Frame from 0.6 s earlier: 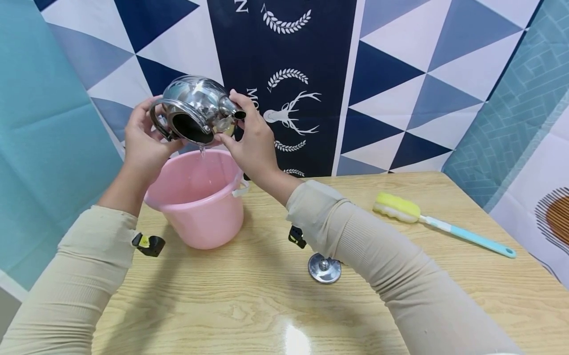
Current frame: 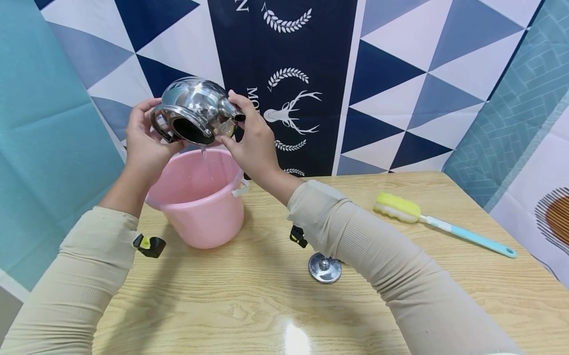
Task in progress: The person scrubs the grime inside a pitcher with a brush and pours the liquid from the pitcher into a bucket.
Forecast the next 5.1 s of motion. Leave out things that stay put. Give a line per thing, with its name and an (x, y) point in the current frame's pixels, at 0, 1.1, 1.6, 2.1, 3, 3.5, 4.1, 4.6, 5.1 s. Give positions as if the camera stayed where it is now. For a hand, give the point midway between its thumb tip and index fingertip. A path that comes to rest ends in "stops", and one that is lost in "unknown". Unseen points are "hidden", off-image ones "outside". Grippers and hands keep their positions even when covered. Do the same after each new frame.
stainless steel teapot: (194, 110) (192, 112) (189, 115) (186, 117) (180, 117) (180, 118) (187, 127) (204, 132) (231, 143)
left hand: (185, 120) (183, 125) (183, 125) (183, 125) (177, 123) (175, 125) (180, 132) (195, 142) (219, 147)
right hand: (233, 116) (231, 118) (229, 120) (230, 122) (226, 121) (224, 122) (233, 130) (242, 132) (269, 142)

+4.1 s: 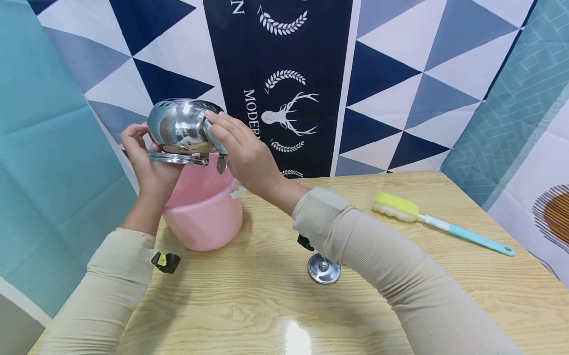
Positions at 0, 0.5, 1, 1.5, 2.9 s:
stainless steel teapot: (184, 129) (201, 134) (228, 145) (267, 158) (312, 211)
left hand: (177, 134) (193, 144) (217, 149) (254, 160) (306, 208)
right hand: (230, 132) (240, 134) (266, 143) (308, 157) (343, 207)

